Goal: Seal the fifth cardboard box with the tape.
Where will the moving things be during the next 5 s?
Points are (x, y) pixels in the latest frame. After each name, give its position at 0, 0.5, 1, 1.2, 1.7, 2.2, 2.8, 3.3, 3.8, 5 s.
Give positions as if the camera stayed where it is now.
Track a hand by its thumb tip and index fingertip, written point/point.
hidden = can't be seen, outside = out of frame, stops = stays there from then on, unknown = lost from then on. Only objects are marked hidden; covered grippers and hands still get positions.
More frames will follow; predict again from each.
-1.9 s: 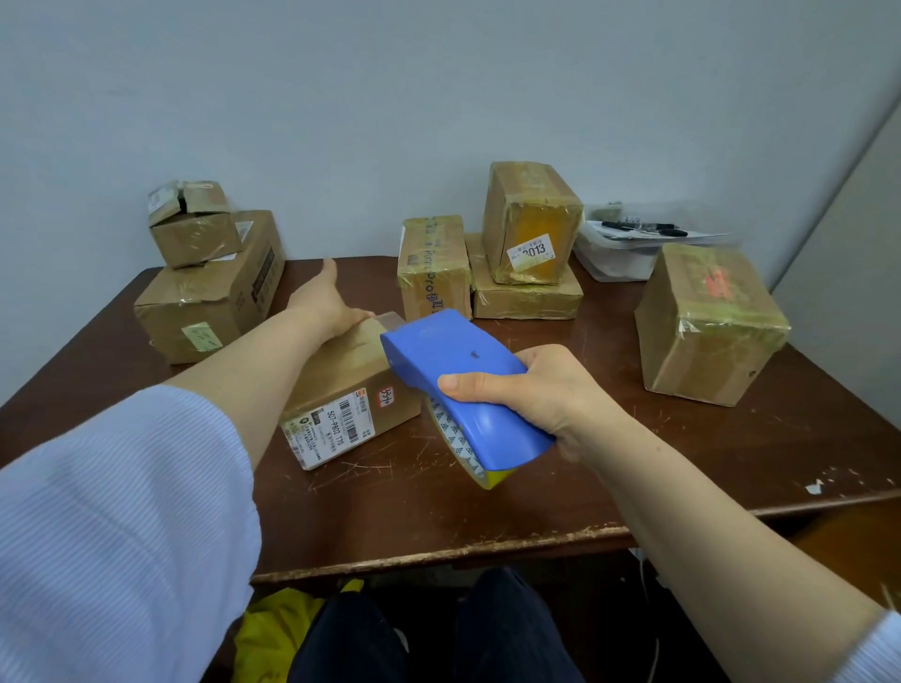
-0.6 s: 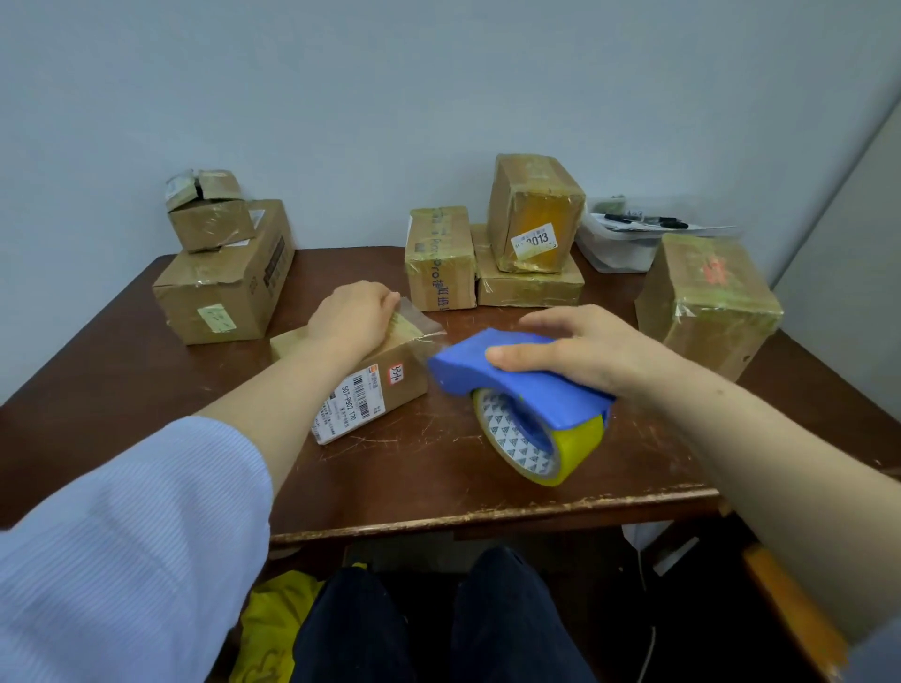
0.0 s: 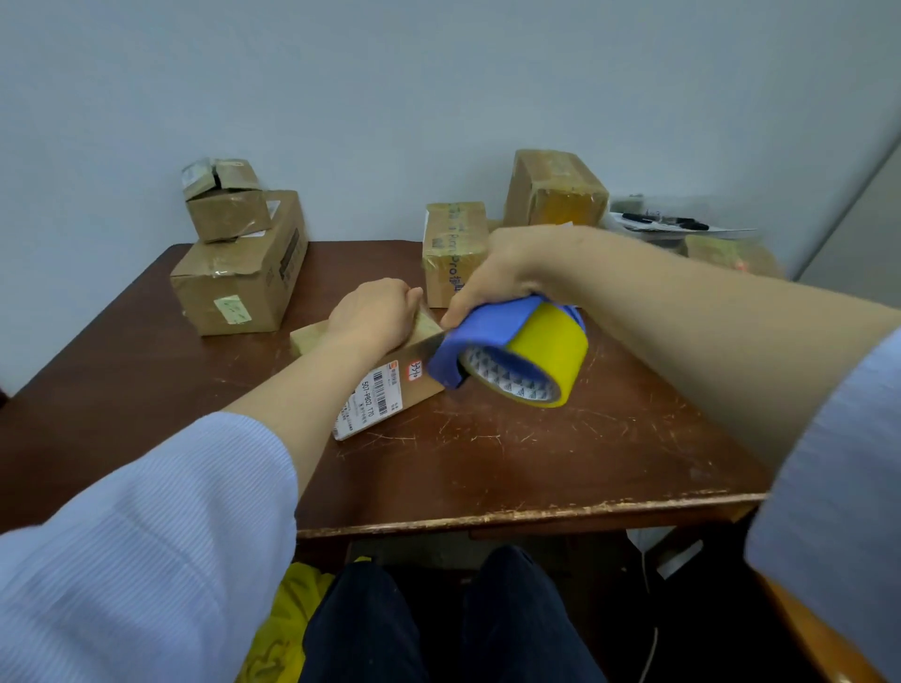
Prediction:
blue tape dispenser: (510, 345) (549, 344) (571, 346) stops
oblong cardboard box with white shipping labels: (377, 373) (380, 374) (389, 387) (393, 400) (398, 395) (408, 395) stops
left hand: (416, 282)/(405, 300) (423, 284)/(405, 304) (406, 292)/(388, 309) (413, 296)/(372, 336) (365, 302)/(362, 345) (397, 310)/(403, 314) (387, 313)/(408, 314) (391, 317)/(399, 320) (400, 310)/(408, 310) (391, 318)/(402, 319)
right hand: (435, 319)/(478, 306) (540, 326)/(561, 281) (470, 342)/(487, 330) (424, 307)/(442, 332) (440, 306)/(427, 331) (409, 307)/(406, 307) (425, 305)/(406, 322) (422, 308)/(411, 324) (407, 304)/(396, 315) (416, 311)/(408, 318)

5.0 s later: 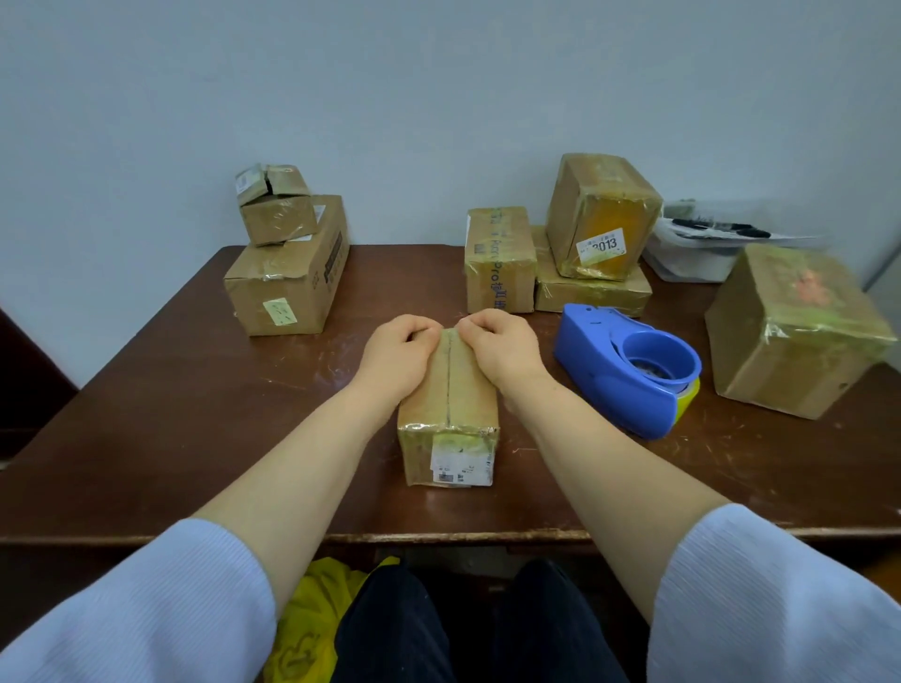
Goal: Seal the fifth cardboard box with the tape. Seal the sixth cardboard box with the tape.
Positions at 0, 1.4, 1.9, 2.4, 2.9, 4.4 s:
oblong cardboard box with white shipping labels: (449, 407) (455, 240) (491, 176) (509, 200) (510, 208) (510, 208)
small cardboard box with blue-and-white label and red sticker: (275, 204) (275, 204) (275, 204) (275, 204) (275, 204) (398, 388)
left hand: (435, 326)/(446, 327) (466, 256)/(426, 221) (479, 186)/(461, 156) (481, 215)/(478, 183) (332, 210)/(325, 182) (438, 407)/(389, 367)
right hand: (460, 318)/(452, 325) (497, 257)/(501, 250) (511, 185)/(524, 179) (519, 232)/(543, 177) (385, 215)/(370, 188) (444, 350)/(432, 338)

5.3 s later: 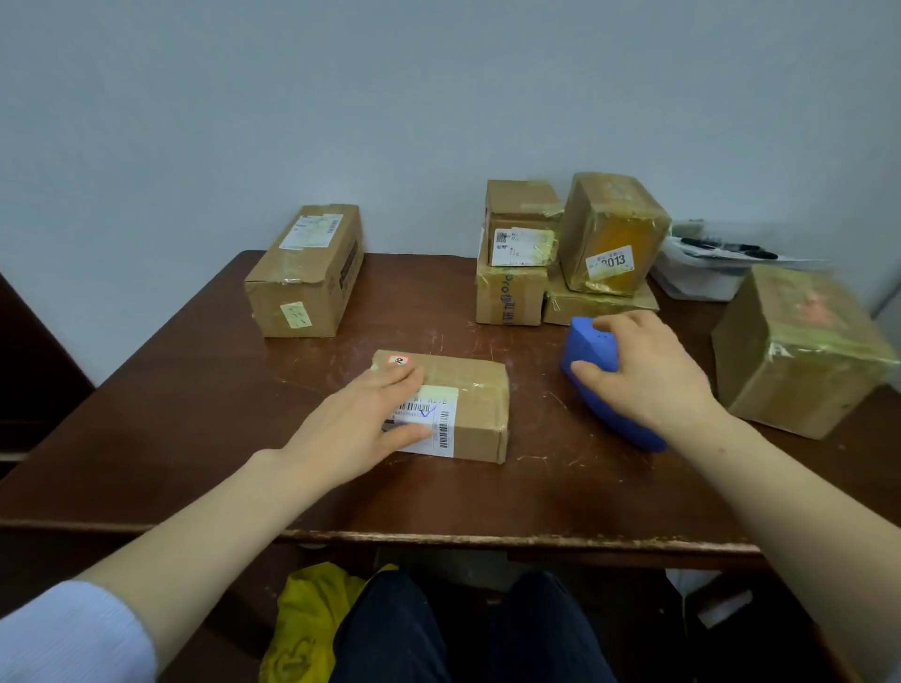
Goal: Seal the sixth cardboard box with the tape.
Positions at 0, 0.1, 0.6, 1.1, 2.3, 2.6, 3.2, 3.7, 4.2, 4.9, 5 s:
blue tape dispenser: (605, 383) (610, 376) (623, 375) (638, 340) (549, 343) (574, 346) (584, 355) (571, 356) stops
left hand: (433, 424)/(425, 357) (440, 422)/(432, 359) (505, 435)/(479, 368) (503, 346)/(491, 331) (452, 316)/(452, 330) (388, 313)/(380, 336) (354, 346)/(348, 365) (355, 355)/(349, 384) (366, 367)/(362, 398) (365, 357)/(349, 315) (435, 386)/(420, 310)
right hand: (568, 359)/(592, 315) (578, 384)/(631, 345) (590, 384)/(640, 392) (633, 350)/(639, 349) (548, 320)/(546, 340) (550, 325)/(585, 340) (548, 331)/(585, 343) (530, 335)/(569, 340) (528, 336)/(565, 344) stops

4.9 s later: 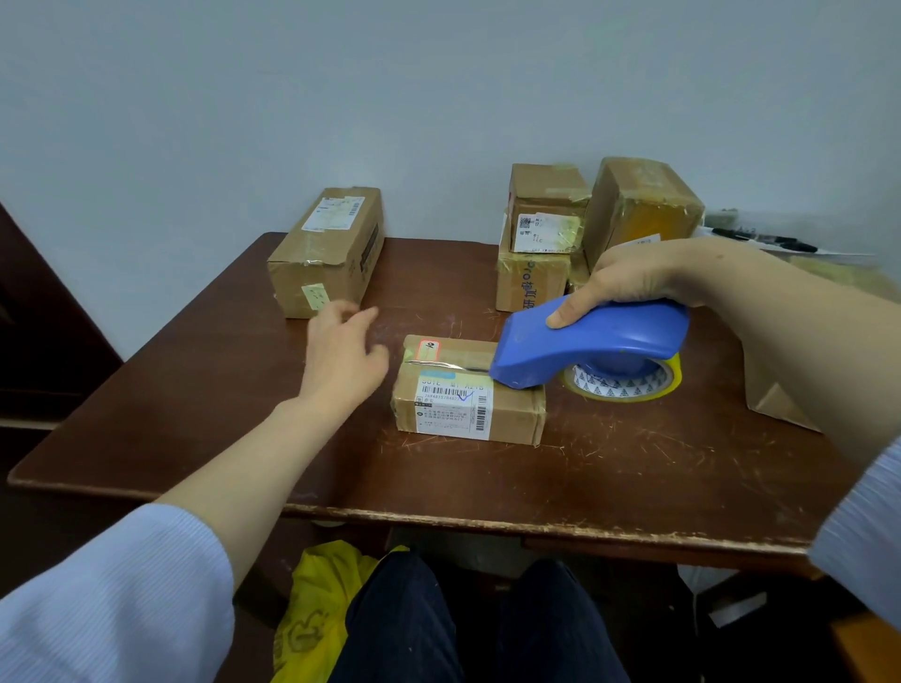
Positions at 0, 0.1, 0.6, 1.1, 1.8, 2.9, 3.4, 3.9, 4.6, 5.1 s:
blue tape dispenser: (590, 346) (591, 346) (598, 344) (682, 351) (651, 371) (638, 373) (636, 374) (634, 376) (621, 381) (654, 399)
left hand: (384, 339)/(368, 297) (453, 371)/(440, 294) (492, 424)/(494, 327) (489, 426)/(502, 332) (489, 429)/(509, 323) (495, 432)/(525, 332) (510, 432)/(524, 337) (512, 434)/(521, 338) (512, 436)/(518, 337) (478, 335)/(443, 281)
right hand: (547, 324)/(584, 332) (546, 324)/(584, 332) (555, 319)/(592, 335) (655, 328)/(672, 348) (612, 345)/(583, 328) (641, 378)/(561, 355) unknown

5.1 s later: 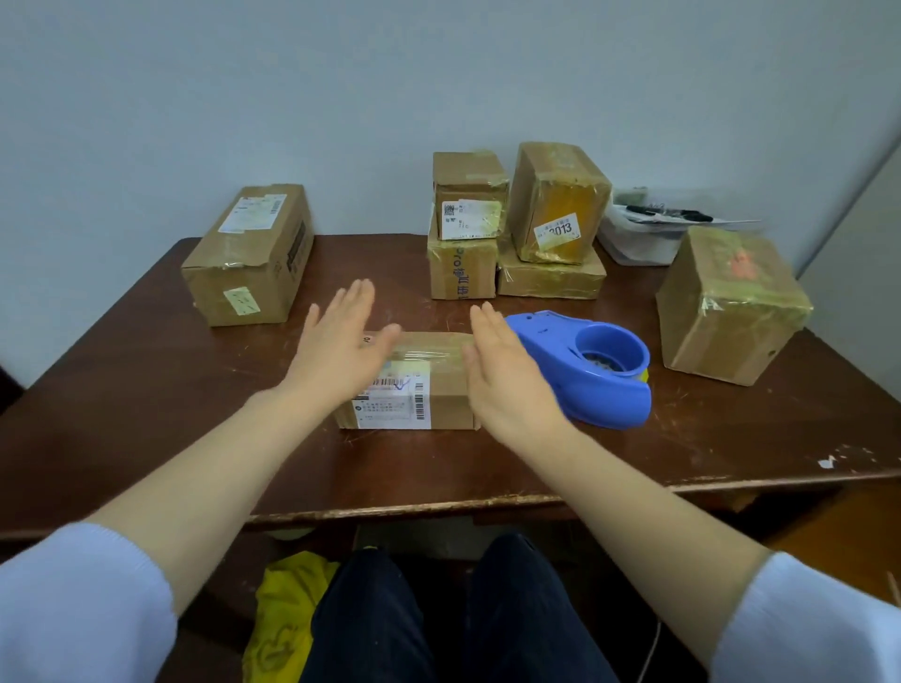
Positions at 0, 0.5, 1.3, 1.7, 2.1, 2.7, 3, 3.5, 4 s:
small cardboard box with blue-and-white label and red sticker: (408, 382) (400, 380) (398, 368) (397, 369) (389, 369) (393, 369) (394, 368) (385, 372) (379, 372)
left hand: (407, 323)/(369, 272) (358, 338)/(325, 329) (340, 339)/(344, 358) (339, 349)/(361, 354) (379, 359)/(380, 326) (346, 335)/(342, 360) (331, 341)/(347, 369) (340, 352)/(344, 381) (358, 380)/(360, 345)
right hand: (466, 343)/(470, 296) (462, 376)/(470, 319) (460, 332)/(464, 325) (459, 329)/(458, 329) (387, 360)/(383, 336) (456, 321)/(452, 335) (450, 328)/(455, 331) (446, 339)/(434, 330) (427, 353)/(413, 341)

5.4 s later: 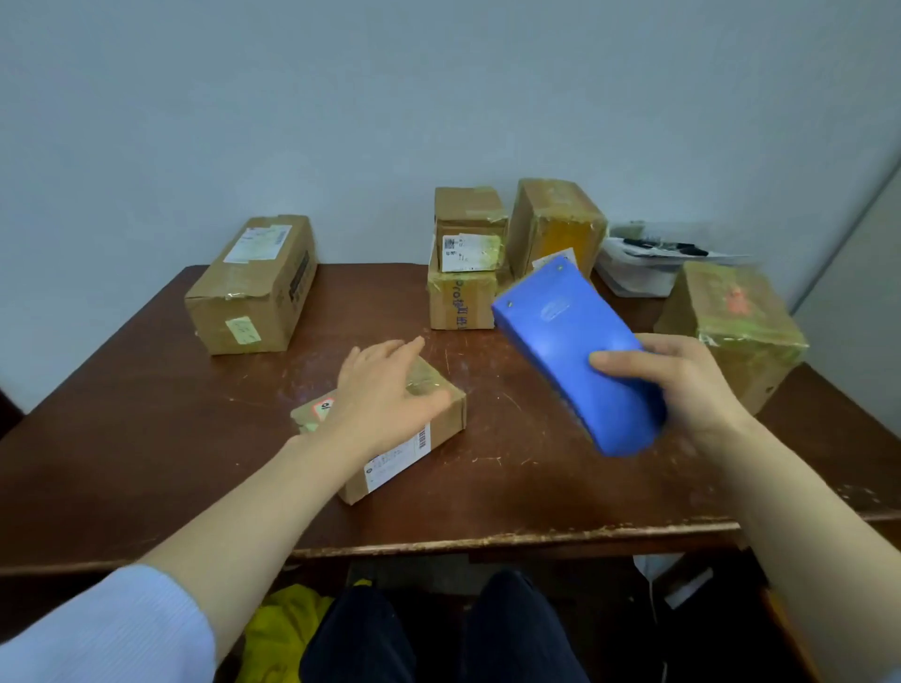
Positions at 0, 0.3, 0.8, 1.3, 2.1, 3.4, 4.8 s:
blue tape dispenser: (579, 355) (583, 353) (556, 364) (537, 366) (547, 408) (537, 424) (502, 402)
small cardboard box with blue-and-white label and red sticker: (386, 427) (402, 425) (402, 425) (402, 425) (402, 425) (402, 425) (339, 402)
left hand: (454, 381)/(424, 332) (460, 285)/(491, 327) (483, 258)/(500, 297) (450, 320)/(466, 305) (415, 325)/(395, 308) (416, 342)/(387, 285) (390, 392)/(380, 322)
right hand: (575, 370)/(588, 377) (663, 374)/(611, 360) (593, 381)/(574, 380) (547, 348)/(536, 378) (542, 369)/(543, 404) (530, 392)/(535, 422) (483, 424)/(475, 337)

